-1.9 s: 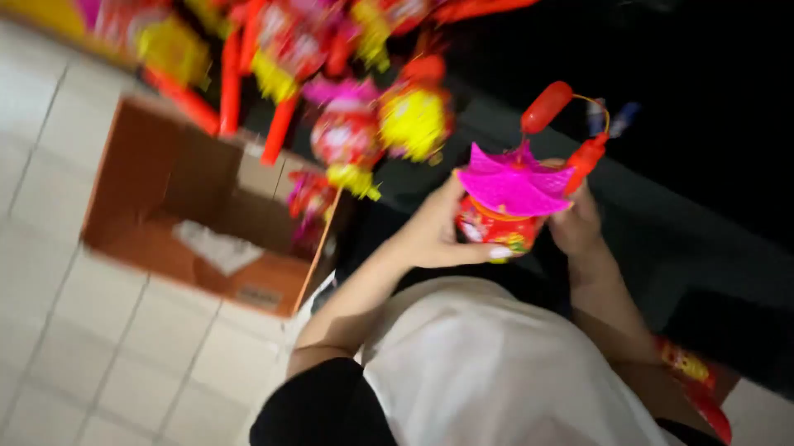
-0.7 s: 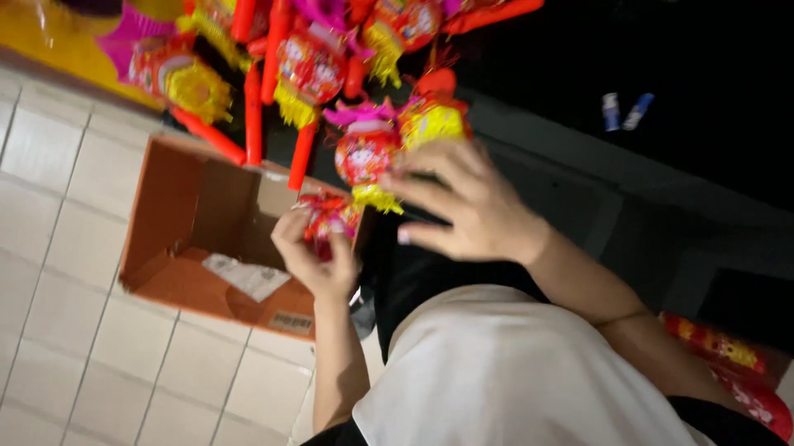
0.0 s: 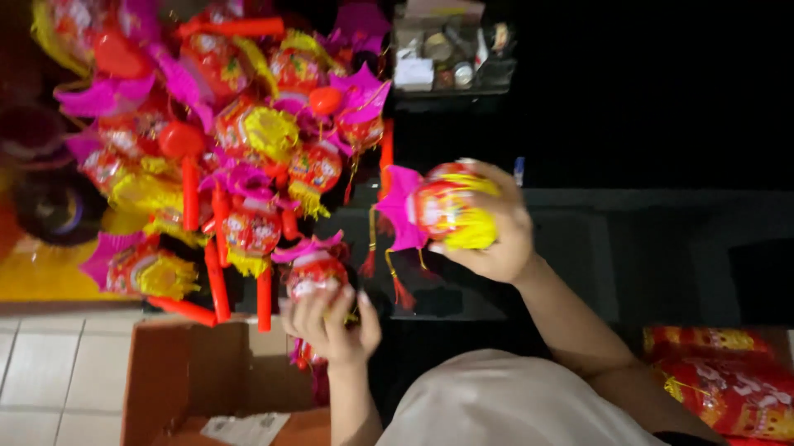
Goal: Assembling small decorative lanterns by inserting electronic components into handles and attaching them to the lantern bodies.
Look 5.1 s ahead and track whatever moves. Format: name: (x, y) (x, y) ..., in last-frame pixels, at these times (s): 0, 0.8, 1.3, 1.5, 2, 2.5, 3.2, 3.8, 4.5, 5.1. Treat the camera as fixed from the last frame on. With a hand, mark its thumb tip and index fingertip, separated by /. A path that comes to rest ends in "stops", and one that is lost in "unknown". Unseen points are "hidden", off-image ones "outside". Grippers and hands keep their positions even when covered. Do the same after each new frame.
red lantern with pink roof and yellow fringe: (444, 207) (469, 161) (450, 229) (462, 258) (454, 253) (423, 183) (437, 183) (438, 203) (442, 195) (481, 194)
red tube lantern handle: (387, 155) hidden hidden hidden hidden (510, 218) (512, 206) (533, 193) (512, 210) (503, 207)
left hand: (360, 294)/(347, 291) (459, 137)/(470, 120) (427, 115)/(454, 96) (426, 112)/(452, 94) (384, 166)/(408, 148) (376, 195)/(399, 178) (417, 152)/(436, 140) (422, 186)/(436, 179) (444, 212)/(422, 177) (440, 233)/(419, 189)
right hand: (437, 248)/(464, 199) (494, 193)/(513, 167) (473, 202)/(491, 162) (465, 205)/(468, 171) (458, 188)/(442, 173) (484, 186)/(465, 165) (490, 187)/(498, 143) (529, 164)/(523, 144) (500, 218)/(507, 196) (493, 264)/(491, 254)

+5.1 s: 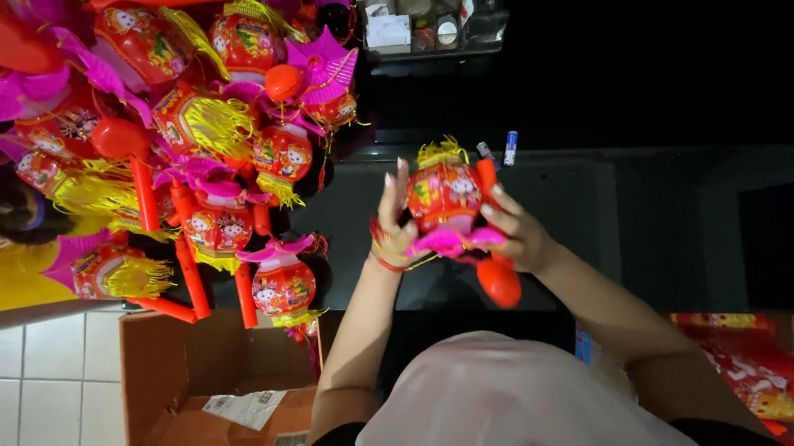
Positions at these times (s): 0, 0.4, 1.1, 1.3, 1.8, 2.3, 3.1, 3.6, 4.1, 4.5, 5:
red lantern with pink roof and yellow fringe: (444, 201) (433, 213) (385, 204) (352, 190) stops
red tube lantern handle: (489, 188) (480, 201) (488, 188) (490, 187) (474, 184) (481, 168) (484, 163) stops
left hand: (415, 226)/(390, 176) (447, 239)/(418, 179) (395, 196)/(353, 176) (494, 225)/(471, 193) (462, 157)/(470, 144) (454, 143)/(470, 129) (457, 150)/(467, 130) (450, 147)/(461, 128) stops
right hand: (477, 252)/(475, 243) (483, 265)/(479, 236) (493, 181)/(478, 176) (493, 181)/(481, 179) (478, 194)/(469, 180) (485, 183)/(491, 162) (496, 179)/(503, 166) (499, 180)/(500, 185) (506, 174)/(503, 174) (507, 175)/(504, 177) (498, 174)/(503, 157)

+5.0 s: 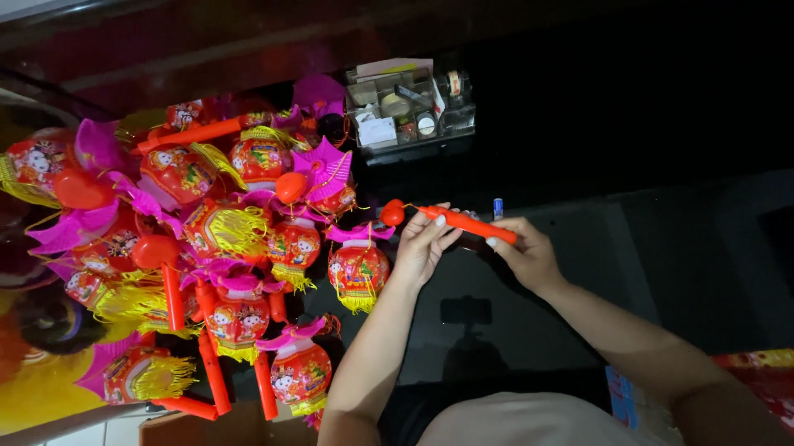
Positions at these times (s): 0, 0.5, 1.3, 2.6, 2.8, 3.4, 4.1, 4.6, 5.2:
red tube lantern handle: (473, 225) (472, 230) (489, 225) (445, 234) stops
blue and white battery: hidden hidden hidden (478, 219) (480, 219) (490, 221) (497, 230) (491, 237) (482, 219)
blue and white battery: (498, 209) (498, 209) (498, 209) hidden hidden hidden (505, 239) (499, 239) (491, 239)
right hand: (491, 238)/(492, 223) (490, 243)/(490, 230) (501, 232)/(497, 215) (466, 219)/(469, 199) (464, 214)/(473, 211) (485, 203)/(479, 200) (482, 218)/(467, 207) (482, 212)/(470, 207) (478, 225)/(470, 201)

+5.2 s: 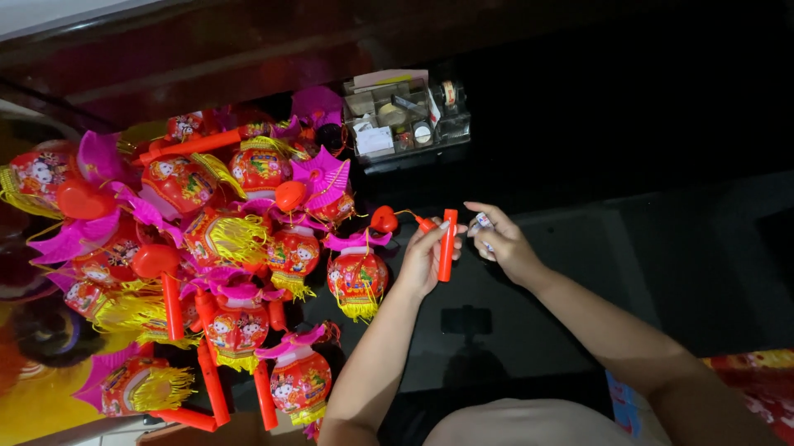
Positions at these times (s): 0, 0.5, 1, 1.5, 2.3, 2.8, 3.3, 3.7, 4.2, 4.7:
red tube lantern handle: (447, 245) (447, 246) (453, 248) (456, 250) (455, 272) (457, 266) stops
blue and white battery: (488, 245) (488, 245) (495, 232) (493, 225) (497, 225) (497, 234) (482, 226) (491, 232) (486, 221) (484, 223)
left hand: (449, 225)/(444, 223) (450, 226)/(445, 225) (456, 229)/(452, 228) (461, 230)/(456, 231) (477, 248)/(468, 247) (456, 235)/(463, 238) (451, 236)/(456, 237) (450, 234)/(455, 235) (450, 237)/(458, 239) (458, 236)/(464, 240)
right hand: (475, 232)/(466, 208) (480, 218)/(473, 210) (485, 213)/(484, 195) (478, 220)/(478, 200) (480, 230)/(475, 229) (486, 215)/(470, 208) (480, 230)/(469, 218) (484, 227)/(475, 208) (485, 206)/(486, 196) (491, 208)/(495, 200)

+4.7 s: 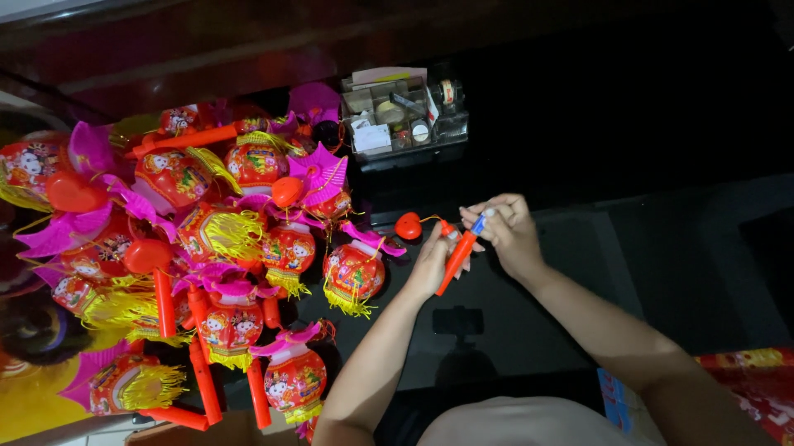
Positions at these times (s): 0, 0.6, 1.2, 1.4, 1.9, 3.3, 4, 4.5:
red tube lantern handle: (455, 264) (452, 261) (450, 258) (455, 251) (481, 237) (462, 240) stops
left hand: (455, 234)/(461, 238) (449, 231)/(456, 232) (445, 231)/(453, 232) (450, 232)/(457, 228) (437, 221)/(433, 222) (451, 227)/(448, 217) stops
right hand: (489, 207)/(492, 199) (474, 223)/(468, 212) (466, 233)/(462, 222) (463, 238)/(458, 221) (479, 219)/(466, 208) (465, 238)/(460, 225) (460, 248)/(463, 235) (459, 250)/(460, 234)

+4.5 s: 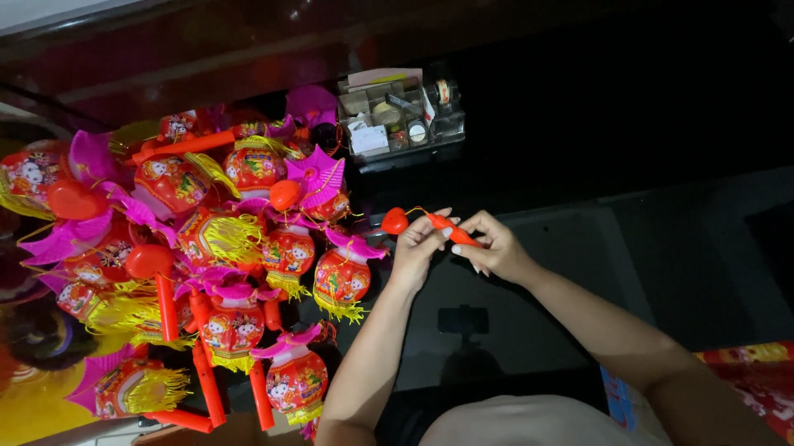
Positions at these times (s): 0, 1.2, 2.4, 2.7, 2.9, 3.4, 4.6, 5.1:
red lantern with pink roof and yellow fringe: (342, 276) (342, 276) (342, 276) (342, 276) (342, 276) (354, 257) (435, 249) (447, 229)
red tube lantern handle: (463, 238) (465, 244) (463, 245) (475, 255) (476, 250) (478, 213) (492, 225) (483, 223)
left hand: (453, 230)/(449, 210) (451, 229)/(447, 210) (449, 233)/(444, 214) (451, 234)/(445, 218) (451, 229)/(447, 217) (432, 231)/(429, 226) (413, 226)/(384, 209) (418, 191)/(448, 196)
right hand: (458, 249)/(459, 233) (457, 249)/(458, 233) (457, 252)/(452, 231) (461, 239)/(448, 238) (466, 234)/(454, 234) (474, 218)/(476, 201) (486, 204)/(473, 219) (481, 204)/(467, 203)

